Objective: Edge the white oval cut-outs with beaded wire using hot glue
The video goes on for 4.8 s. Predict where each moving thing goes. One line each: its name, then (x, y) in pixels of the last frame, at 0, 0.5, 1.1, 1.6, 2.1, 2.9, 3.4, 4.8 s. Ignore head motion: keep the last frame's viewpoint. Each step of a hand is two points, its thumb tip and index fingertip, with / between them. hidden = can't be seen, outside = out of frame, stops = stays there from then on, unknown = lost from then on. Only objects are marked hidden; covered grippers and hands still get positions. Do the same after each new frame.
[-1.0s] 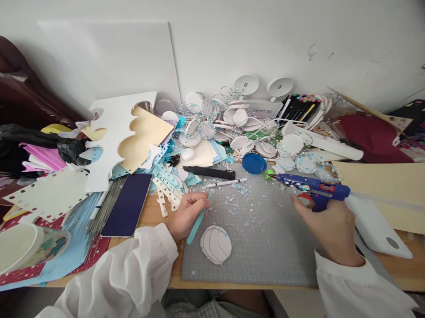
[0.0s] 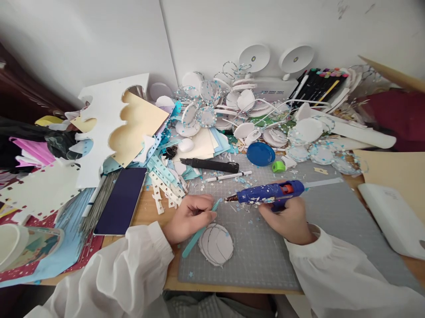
blue hot glue gun: (272, 193) (270, 193) (268, 195) (319, 191) (331, 198) stops
teal tweezers: (200, 231) (199, 232) (200, 232) (202, 231) (207, 228) (218, 222) (261, 180) (267, 201)
white oval cut-out with beaded wire: (216, 244) (216, 244) (216, 244) (216, 244) (216, 244) (216, 244) (215, 244) (222, 224)
left hand: (217, 214)/(195, 222) (218, 214)/(195, 222) (217, 214)/(195, 222) (217, 211)/(207, 229) (214, 203)/(214, 222) (213, 194)/(198, 215) (218, 227)/(218, 229) (225, 220)/(227, 210)
right hand: (262, 202)/(268, 209) (263, 201)/(269, 210) (261, 200)/(261, 196) (306, 196)/(312, 199) (329, 232)/(354, 240) (221, 215)/(206, 213) (253, 185)/(251, 184) (252, 207)/(255, 205)

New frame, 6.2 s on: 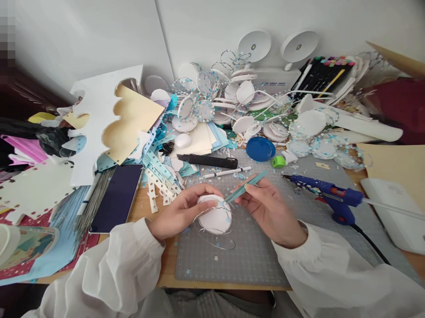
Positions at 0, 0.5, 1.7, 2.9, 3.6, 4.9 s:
teal tweezers: (244, 188) (244, 190) (260, 175) (246, 189) (267, 172) (250, 188)
white oval cut-out with beaded wire: (214, 216) (210, 216) (216, 226) (214, 226) (214, 226) (216, 231)
left hand: (218, 202)/(222, 201) (222, 207)/(219, 203) (227, 219)/(228, 214) (220, 201)/(220, 204) (198, 188)/(196, 196) (220, 210)/(224, 214)
right hand: (246, 185)/(244, 187) (246, 189)/(245, 191) (260, 172)/(269, 182) (246, 191)/(245, 191) (268, 173)/(273, 172) (240, 191)/(239, 192)

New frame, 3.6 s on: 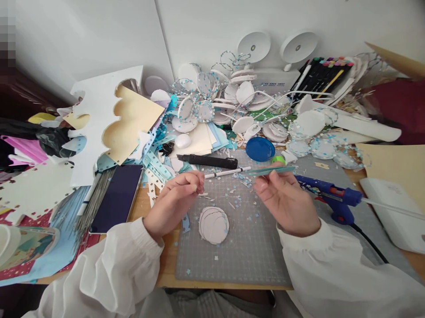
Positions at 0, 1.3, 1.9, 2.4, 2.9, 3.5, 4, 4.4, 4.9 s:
teal tweezers: (267, 171) (249, 188) (248, 188) (253, 188) (257, 194) (255, 192) (271, 179) (261, 224) (248, 270)
left hand: (198, 187)/(196, 196) (220, 210)/(224, 214) (212, 191)/(203, 211) (207, 191)/(205, 175) (219, 204)/(221, 205) (219, 205)/(221, 206) (212, 194)/(210, 200) (208, 193)/(203, 208) (212, 199)/(210, 213)
right hand: (268, 173)/(272, 171) (240, 191)/(239, 192) (241, 192)/(238, 192) (242, 192)/(240, 191) (246, 199)/(249, 197) (246, 197)/(248, 193) (263, 181)/(267, 178) (246, 218)/(246, 218) (241, 254)/(221, 267)

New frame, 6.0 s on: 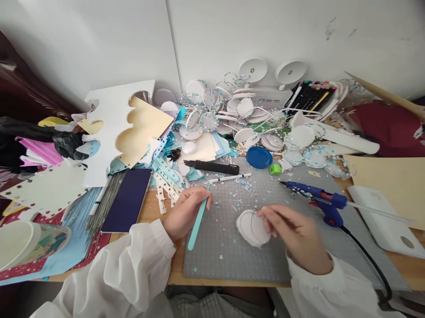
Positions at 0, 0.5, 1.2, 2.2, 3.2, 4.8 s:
blue hot glue gun: (323, 197) (323, 197) (323, 197) (323, 197) (268, 189) (277, 185)
teal tweezers: (198, 223) (183, 211) (184, 212) (190, 221) (196, 226) (198, 227)
white oval cut-out with beaded wire: (253, 228) (229, 226) (225, 226) (223, 233) stops
left hand: (210, 191)/(204, 211) (203, 185)/(194, 204) (204, 186)/(196, 204) (213, 197)/(201, 214) (216, 205)/(205, 221) (217, 206)/(205, 222)
right hand: (265, 211)/(258, 218) (242, 212)/(233, 222) (234, 223)/(227, 217) (323, 214)/(328, 212) (262, 199)/(275, 211) (263, 192)/(276, 208)

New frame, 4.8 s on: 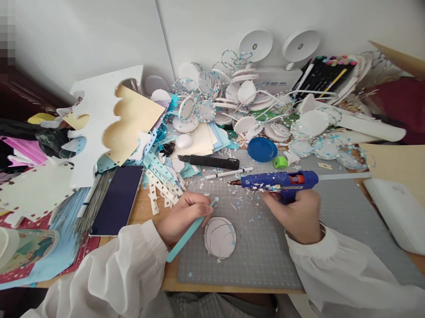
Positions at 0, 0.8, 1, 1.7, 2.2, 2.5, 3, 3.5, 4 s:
blue hot glue gun: (282, 182) (324, 192) (325, 193) (332, 194) stops
teal tweezers: (190, 232) (188, 232) (195, 232) (206, 235) (272, 178) (264, 182) (262, 195) (261, 196) (264, 199)
white oval cut-out with beaded wire: (220, 238) (220, 238) (220, 238) (220, 238) (220, 238) (219, 231) (222, 224) (222, 223) (222, 220)
left hand: (212, 208)/(198, 226) (210, 204)/(199, 224) (211, 200)/(206, 221) (212, 198)/(189, 210) (216, 205)/(222, 206) (220, 229)/(221, 217) (228, 222)/(225, 213) (228, 222)/(227, 210) (229, 219)/(227, 210)
right hand: (266, 190)/(280, 207) (313, 196)/(327, 203) unknown

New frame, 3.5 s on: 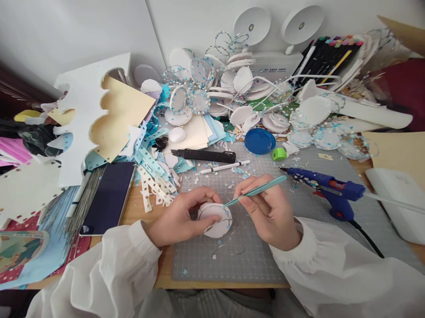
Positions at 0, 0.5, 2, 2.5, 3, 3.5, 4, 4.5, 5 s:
teal tweezers: (256, 191) (260, 193) (259, 174) (258, 174) (255, 175) (253, 177) (245, 180) (242, 189) (242, 190)
white oval cut-out with beaded wire: (215, 220) (216, 217) (207, 218) (203, 224) (210, 222) (212, 228) (212, 222) stops
left hand: (222, 218)/(221, 206) (223, 216)/(222, 205) (222, 211)/(218, 210) (220, 216)/(212, 219) (223, 211)/(223, 199) (222, 221)/(227, 213) (210, 199)/(225, 200) (214, 195)/(211, 201) (213, 195)/(207, 201)
right hand: (243, 196)/(245, 197) (244, 198)/(246, 199) (257, 173)/(256, 174) (255, 171)/(255, 174) (254, 170)/(254, 175) (248, 177)/(249, 177) (243, 182)/(244, 180) (235, 194)/(235, 189) (235, 196)/(236, 190)

